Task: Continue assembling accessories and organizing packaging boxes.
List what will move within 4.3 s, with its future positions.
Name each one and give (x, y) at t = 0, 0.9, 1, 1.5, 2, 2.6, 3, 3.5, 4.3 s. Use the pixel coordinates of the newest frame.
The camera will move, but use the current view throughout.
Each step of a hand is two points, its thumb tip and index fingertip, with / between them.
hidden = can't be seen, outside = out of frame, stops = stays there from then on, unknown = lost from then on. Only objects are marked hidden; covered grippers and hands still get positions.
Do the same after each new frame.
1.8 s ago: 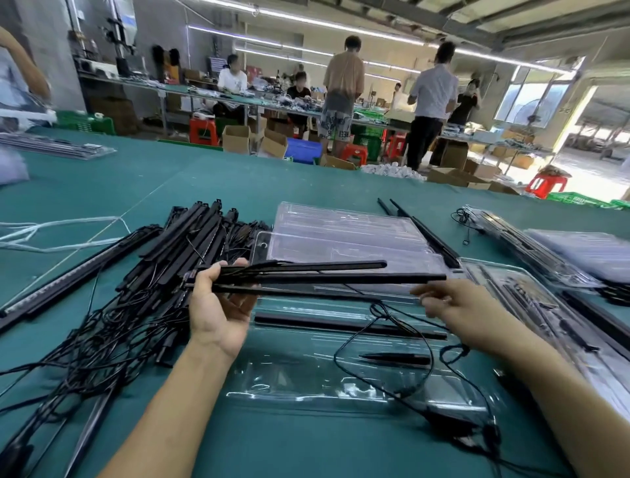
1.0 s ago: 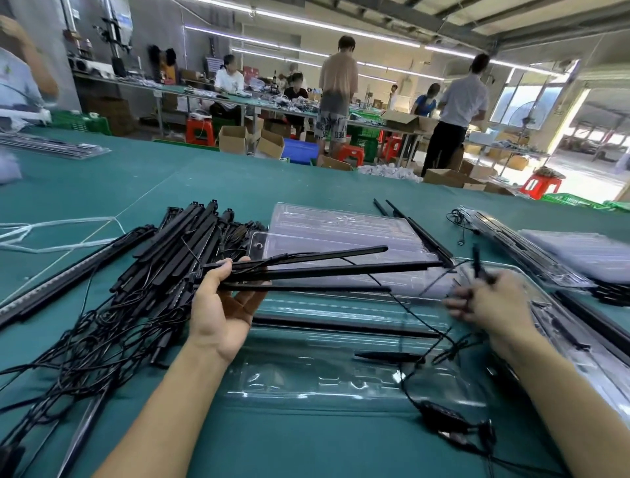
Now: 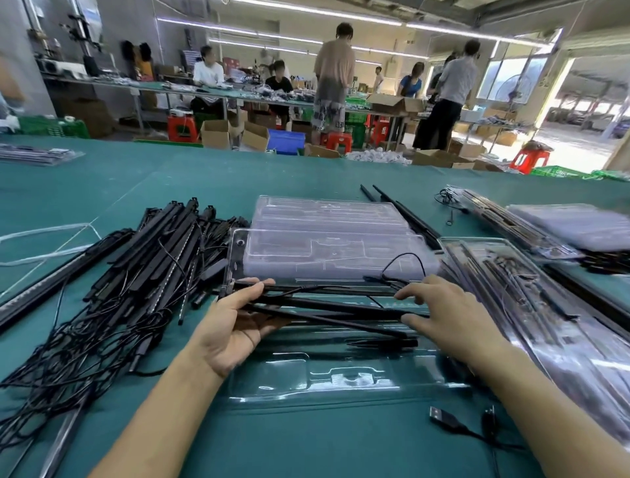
black light bar bundle with cable and inline controller: (320, 309) (312, 305) (314, 303) (325, 316) (326, 312) (328, 322) (335, 324) (329, 327) (325, 330)
left hand: (265, 288)/(261, 282) (237, 265)/(259, 275) (237, 265)/(258, 275) (249, 271)/(263, 285) (240, 271)/(255, 288) (248, 285)/(264, 295) (262, 296)/(277, 307) (279, 312)/(289, 319) (286, 327)/(283, 331)
right hand: (398, 313)/(392, 294) (394, 311)/(386, 315) (399, 302)/(399, 308) (398, 269)/(401, 279) (421, 345)/(420, 303) (465, 296)/(466, 294) (447, 303)/(452, 306) (426, 311)/(417, 310) (412, 324)/(407, 320)

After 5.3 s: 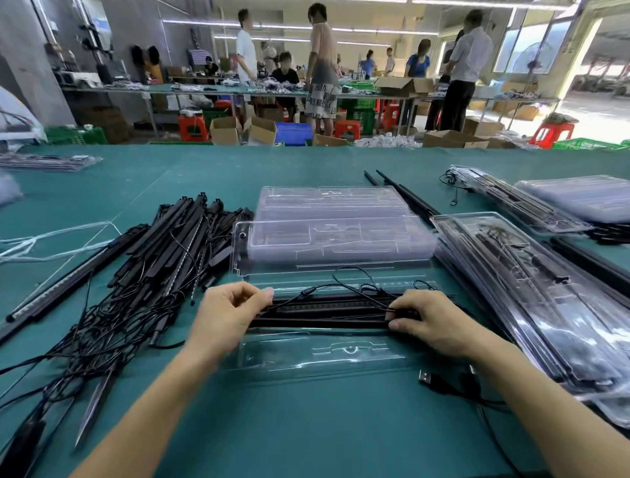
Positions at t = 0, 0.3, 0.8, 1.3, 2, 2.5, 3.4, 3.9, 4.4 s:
black light bar bundle with cable and inline controller: (323, 312) (326, 314) (314, 307) (304, 305) (302, 304) (304, 305) (302, 305) (307, 307) (320, 304)
left hand: (276, 293)/(269, 308) (297, 310)/(298, 304) (271, 309)/(272, 305) (256, 308)/(255, 305) (255, 306)/(257, 302) (255, 305)/(245, 308) (252, 296)/(239, 305) (292, 280)/(279, 295) (323, 274)/(326, 291)
right hand: (389, 325)/(386, 321) (388, 327)/(383, 324) (420, 289)/(414, 278) (432, 284)/(430, 268) (392, 322)/(412, 305) (457, 333)/(432, 319) (437, 260)/(441, 236) (333, 287)/(327, 271) (418, 265)/(409, 277)

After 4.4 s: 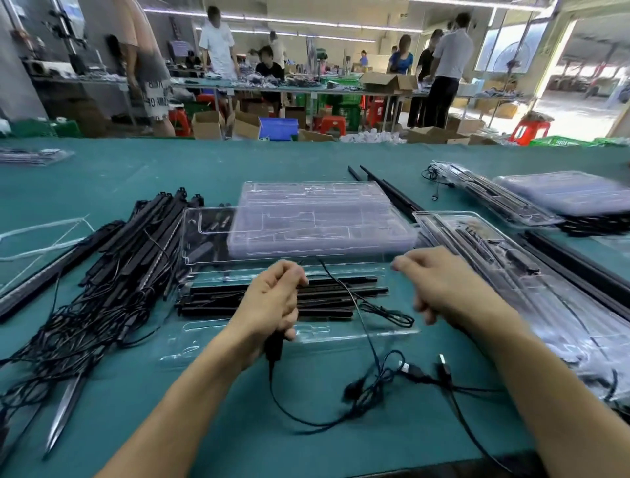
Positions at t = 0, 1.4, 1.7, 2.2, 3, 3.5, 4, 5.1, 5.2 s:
black light bar bundle with cable and inline controller: (300, 299) (276, 302) (286, 301) (289, 302) (296, 305) (297, 302) (289, 298) stops
left hand: (303, 269)/(306, 286) (226, 222)/(242, 239) (200, 220)/(221, 231) (255, 267)/(270, 282) (245, 263)/(258, 280) (238, 268)/(260, 305) (298, 337)/(296, 329) (292, 328)/(274, 325) (286, 337)/(269, 330)
right hand: (397, 259)/(388, 271) (322, 291)/(320, 288) (320, 332)/(324, 333) (342, 165)/(332, 173) (334, 320)/(318, 290) (380, 303)/(355, 322) (322, 332)/(314, 318) (311, 328)/(326, 327) (326, 332)/(335, 333)

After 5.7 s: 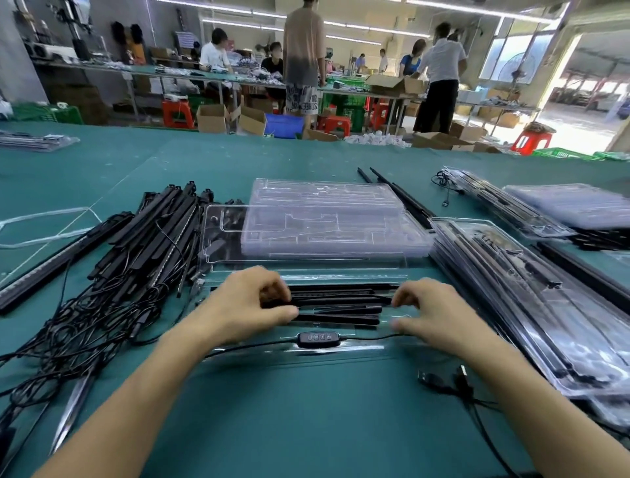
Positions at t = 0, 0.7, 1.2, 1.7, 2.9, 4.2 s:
black light bar bundle with cable and inline controller: (310, 303) (301, 303) (295, 303) (292, 304) (293, 303) (303, 304)
left hand: (298, 315)/(289, 304) (326, 317)/(328, 287) (388, 325)/(377, 295) (391, 336)/(380, 297) (379, 332)/(373, 302) (314, 315)/(313, 307)
right hand: (388, 327)/(390, 310) (431, 310)/(421, 307) (386, 307)/(381, 310) (389, 308)/(388, 307) (407, 314)/(397, 312) (392, 328)/(383, 310)

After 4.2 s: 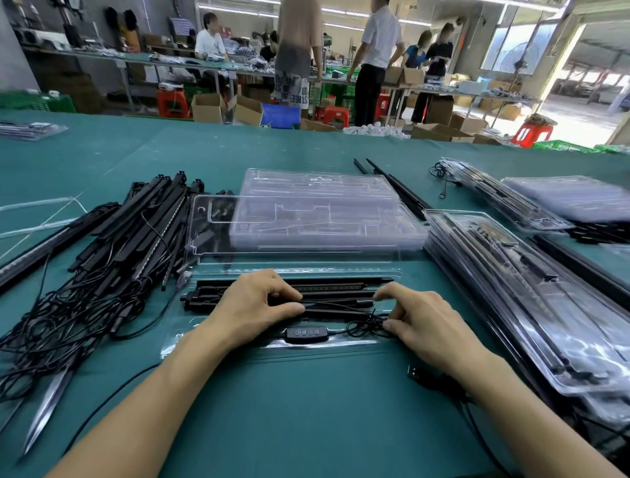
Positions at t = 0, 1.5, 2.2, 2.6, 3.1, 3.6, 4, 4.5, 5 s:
clear plastic clamshell package: (293, 301) (293, 301) (304, 293) (304, 292) (294, 314) (301, 311) (295, 311) stops
left hand: (303, 309)/(302, 301) (136, 328)/(141, 325) (141, 350)/(154, 341) (182, 324)/(163, 342) (118, 316)/(137, 295) (289, 289)/(281, 262) (294, 301)/(282, 265) (295, 302)/(284, 266) (299, 309)/(284, 265)
right hand: (383, 322)/(374, 304) (357, 329)/(386, 324) (329, 220)/(341, 182) (306, 215)/(323, 195) (318, 383)/(300, 339) (309, 321)/(303, 320) (304, 326)/(324, 305) (302, 326)/(317, 311) (302, 320)/(315, 313)

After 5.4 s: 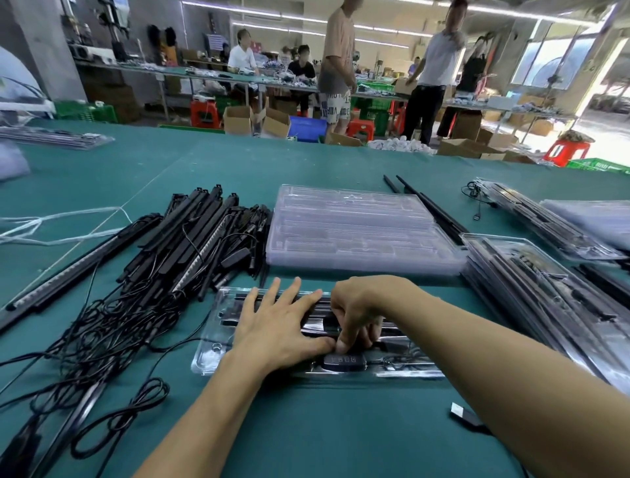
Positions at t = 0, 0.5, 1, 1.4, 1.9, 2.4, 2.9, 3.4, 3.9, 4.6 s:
black light bar bundle with cable and inline controller: (320, 318) (320, 318) (320, 318) (320, 318) (320, 318) (334, 273) (343, 230) (337, 186) (325, 218) (513, 274)
clear plastic clamshell package: (325, 335) (328, 328) (328, 327) (326, 328) (327, 328) (344, 290) (352, 247) (344, 199) (340, 225) (538, 276)
left hand: (334, 341)/(319, 285) (332, 333)/(319, 284) (333, 335)/(318, 289) (333, 334)/(316, 295) (335, 335)/(315, 295) (266, 261)/(260, 263) (272, 260)/(275, 275) (336, 248)/(311, 250) (337, 271)/(335, 284) (321, 285)/(326, 296)
right hand: (337, 351)/(350, 339) (431, 328)/(435, 314) (451, 357)/(461, 335) (449, 355)/(466, 340) (450, 356)/(467, 358) (450, 284)/(445, 292) (480, 219)/(449, 236) (346, 270)/(344, 282) (384, 283)/(390, 270) (493, 307)/(491, 323)

